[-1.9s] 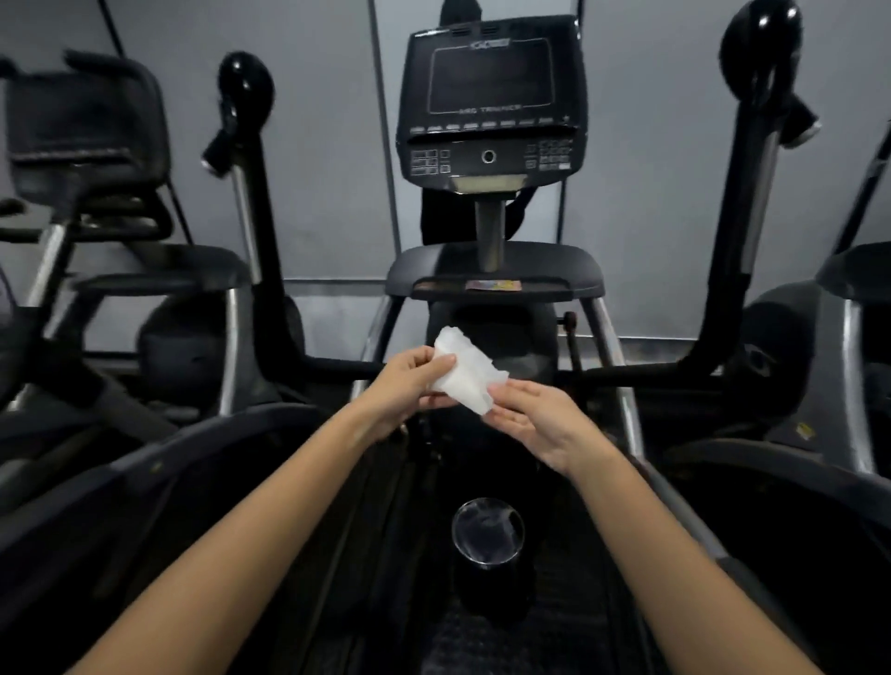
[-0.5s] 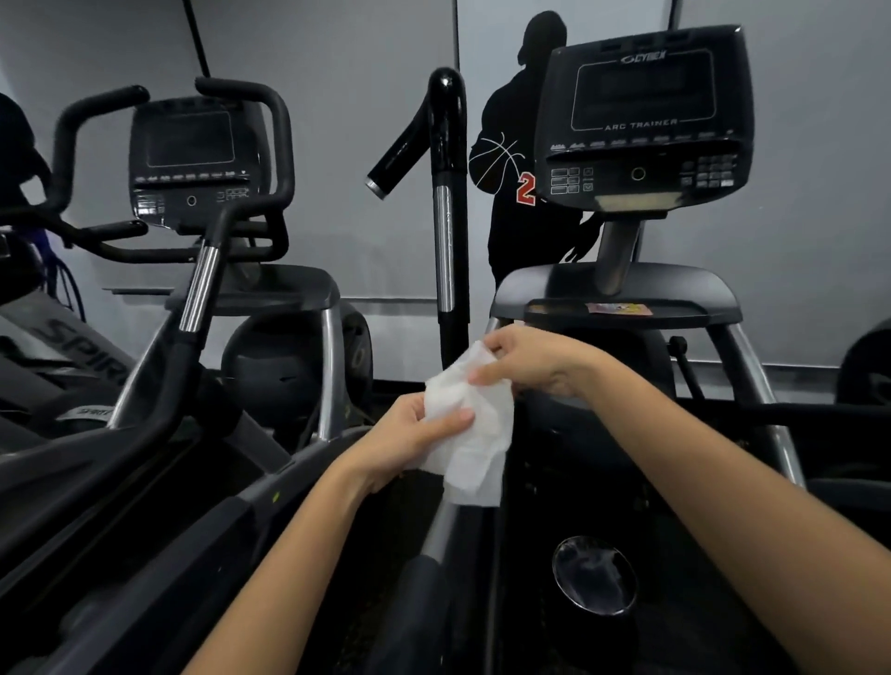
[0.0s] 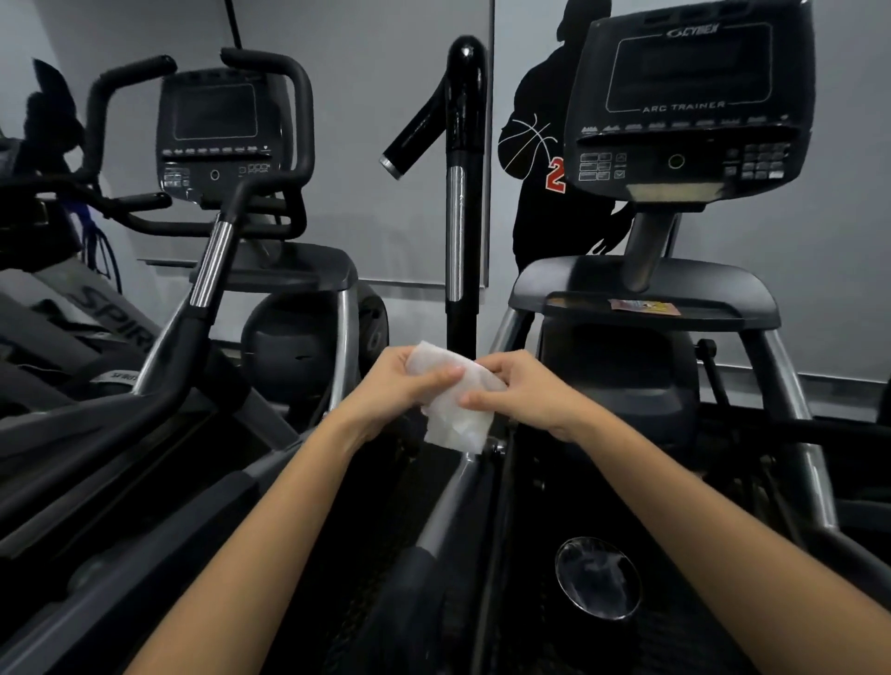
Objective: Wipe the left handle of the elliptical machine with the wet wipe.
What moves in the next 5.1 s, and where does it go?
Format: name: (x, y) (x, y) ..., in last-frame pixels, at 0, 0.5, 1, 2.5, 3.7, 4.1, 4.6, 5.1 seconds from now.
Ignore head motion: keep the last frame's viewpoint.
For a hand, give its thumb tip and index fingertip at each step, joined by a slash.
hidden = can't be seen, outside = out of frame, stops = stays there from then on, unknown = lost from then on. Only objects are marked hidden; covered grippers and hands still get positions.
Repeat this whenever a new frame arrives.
white wet wipe: (457, 398) (548, 313) (460, 339) (435, 339) (474, 279) (459, 264) (443, 223) (440, 247)
left hand: (463, 368)/(468, 370) (427, 270)/(423, 261) (465, 248)/(446, 206) (464, 250)/(454, 214) (449, 324)/(437, 283) (470, 340)/(469, 336) (471, 339)/(464, 331) (472, 338)/(464, 326)
right hand: (454, 398)/(455, 390) (549, 314)/(555, 317) (441, 381)/(447, 338) (469, 293)/(444, 302) (474, 314)/(481, 253) (470, 316)/(444, 273) (461, 270)/(457, 252) (455, 302)/(463, 289)

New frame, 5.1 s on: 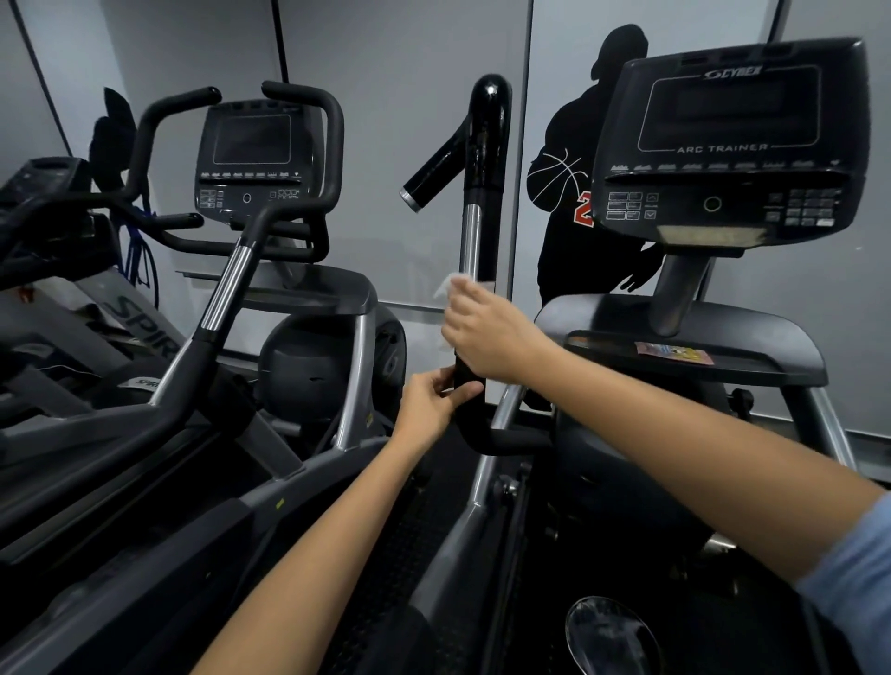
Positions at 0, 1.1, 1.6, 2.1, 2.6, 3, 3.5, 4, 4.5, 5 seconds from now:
white wet wipe: (452, 285) (486, 203) (480, 263) (479, 308) (488, 312) (445, 329) (449, 272) (500, 204) (476, 216) (478, 206)
right hand: (465, 345)/(475, 330) (485, 266)/(486, 200) (475, 304)/(502, 238) (470, 334)/(503, 279) (472, 324)/(472, 316) (506, 277)/(461, 304) (517, 217)/(470, 248) (493, 179)/(473, 190) (476, 265)/(462, 209) (483, 230)/(506, 179)

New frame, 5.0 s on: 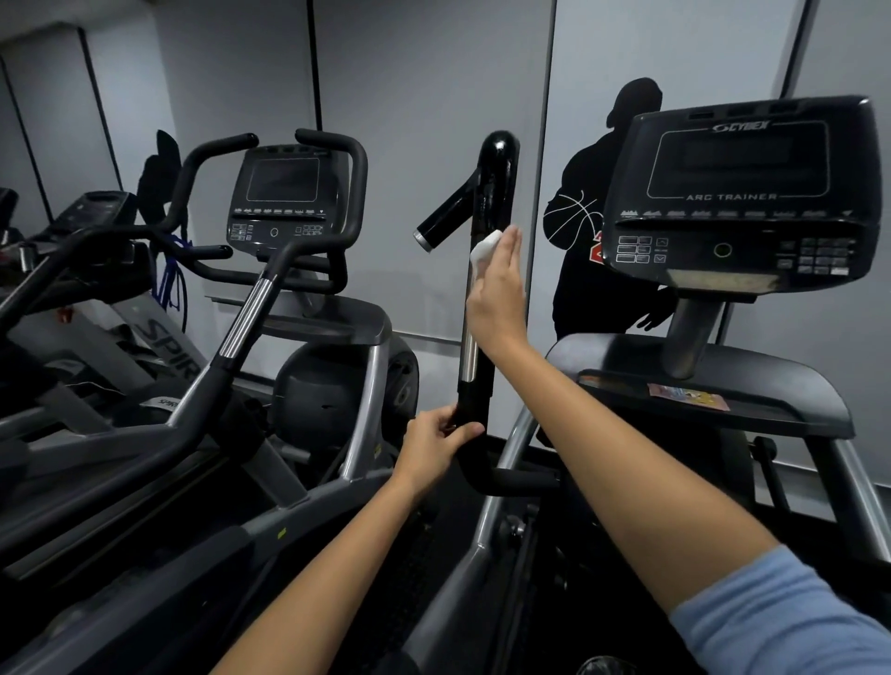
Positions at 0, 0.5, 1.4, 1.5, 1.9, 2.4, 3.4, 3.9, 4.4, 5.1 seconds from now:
white wet wipe: (484, 250) (489, 236) (501, 232) (489, 236) (496, 236) (507, 242) (500, 184) (498, 130) (482, 169) (480, 174)
left hand: (481, 425)/(484, 409) (482, 425)/(484, 412) (501, 299)/(492, 304) (501, 300)/(497, 303) (495, 304)/(494, 304) (500, 299)/(499, 298) (501, 271)/(493, 261) stops
right hand: (488, 273)/(512, 226) (488, 268)/(520, 221) (507, 256)/(484, 263) (502, 254)/(495, 250) (501, 260)/(480, 268) (519, 247)/(506, 243) (513, 208)/(495, 231) (518, 131)/(518, 136) (517, 181)/(511, 208) (505, 177)/(490, 181)

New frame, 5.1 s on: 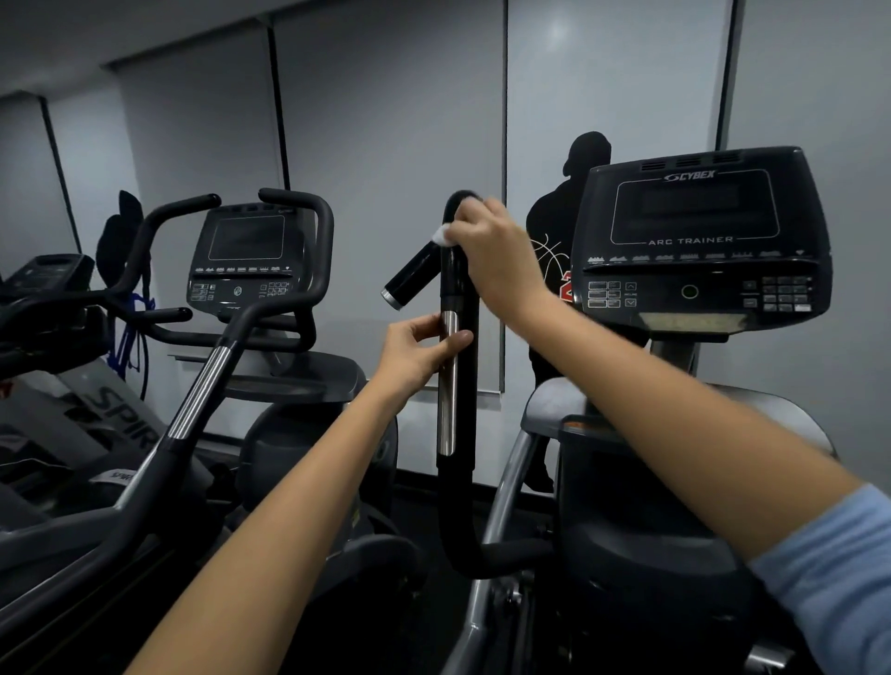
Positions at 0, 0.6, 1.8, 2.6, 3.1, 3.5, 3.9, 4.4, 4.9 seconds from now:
white wet wipe: (445, 235) (473, 228) (452, 188) (455, 192) (450, 190) (462, 160) (420, 210) (409, 198) (463, 181)
left hand: (472, 336)/(462, 325) (474, 315)/(470, 316) (471, 322)/(467, 322) (471, 320)/(469, 321) (472, 320)/(470, 318) (450, 287)/(456, 305) (396, 181)/(407, 177) (401, 197)/(388, 175) (447, 206)/(465, 191)
right hand: (471, 238)/(456, 241) (495, 226)/(478, 230) (468, 179)/(463, 181) (486, 183)/(462, 186) (462, 184)/(455, 187) (469, 143)/(463, 139) (415, 192)/(412, 185) (452, 254)/(458, 216) (463, 258)/(465, 242)

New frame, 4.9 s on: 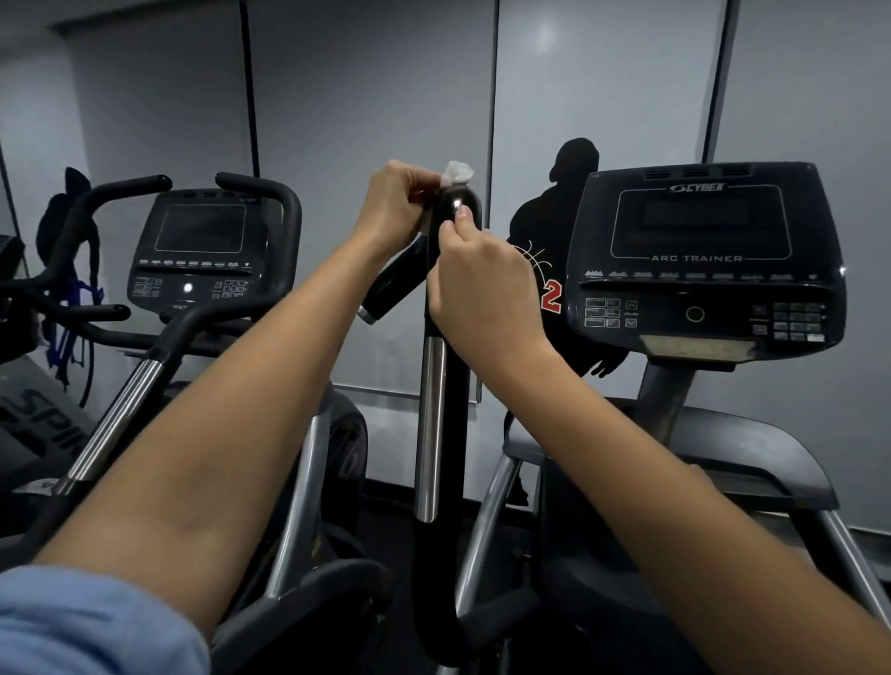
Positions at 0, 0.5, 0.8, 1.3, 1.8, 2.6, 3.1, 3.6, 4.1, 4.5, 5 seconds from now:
white wet wipe: (455, 174) (458, 178) (407, 238) (421, 227) (404, 235) (400, 251) (389, 273) (410, 225) (352, 317) (412, 237) (374, 255)
left hand: (434, 203)/(457, 187) (458, 194)/(464, 186) (387, 276)/(400, 264) (419, 249)/(420, 258) (401, 239)/(398, 260) (371, 272)/(392, 232) (347, 345)/(377, 313) (406, 229)/(410, 248) (346, 314)/(373, 303) (391, 261)/(411, 258) (355, 255)/(361, 234)
right hand: (454, 271)/(457, 250) (440, 273)/(452, 222) (441, 275)/(453, 224) (441, 277)/(452, 219) (438, 272)/(449, 212) (444, 282)/(457, 224) (443, 284)/(459, 231) stops

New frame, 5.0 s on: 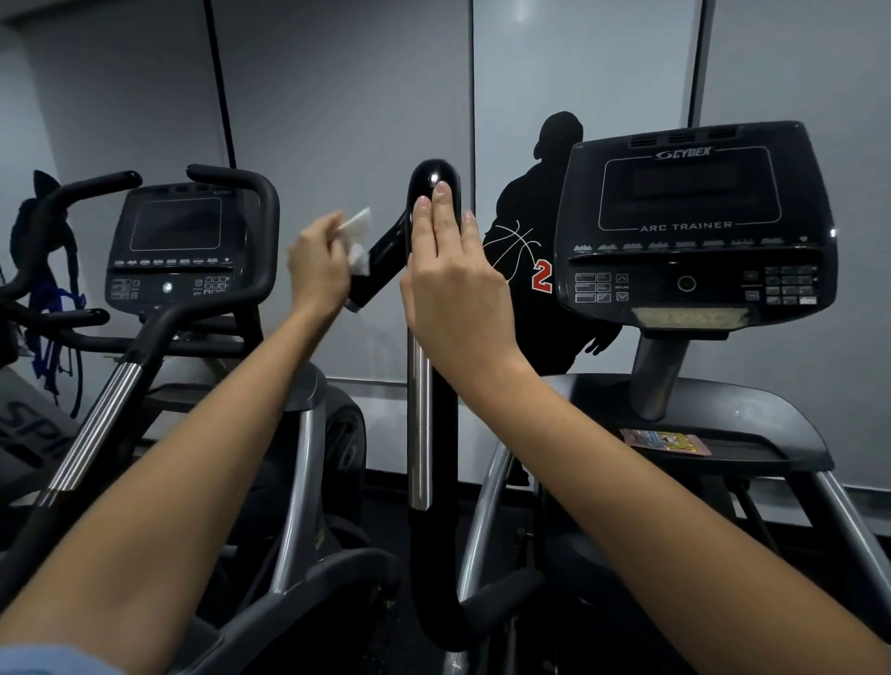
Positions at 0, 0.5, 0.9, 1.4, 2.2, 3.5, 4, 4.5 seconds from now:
white wet wipe: (354, 239) (368, 252) (337, 288) (343, 299) (350, 300) (351, 300) (387, 215) (372, 259)
left hand: (333, 240)/(338, 218) (374, 304)/(394, 270) (319, 347)/(357, 298) (336, 302)/(353, 307) (348, 302)/(360, 310) (367, 310)/(364, 312) (415, 251)/(419, 219) (375, 329)/(392, 297)

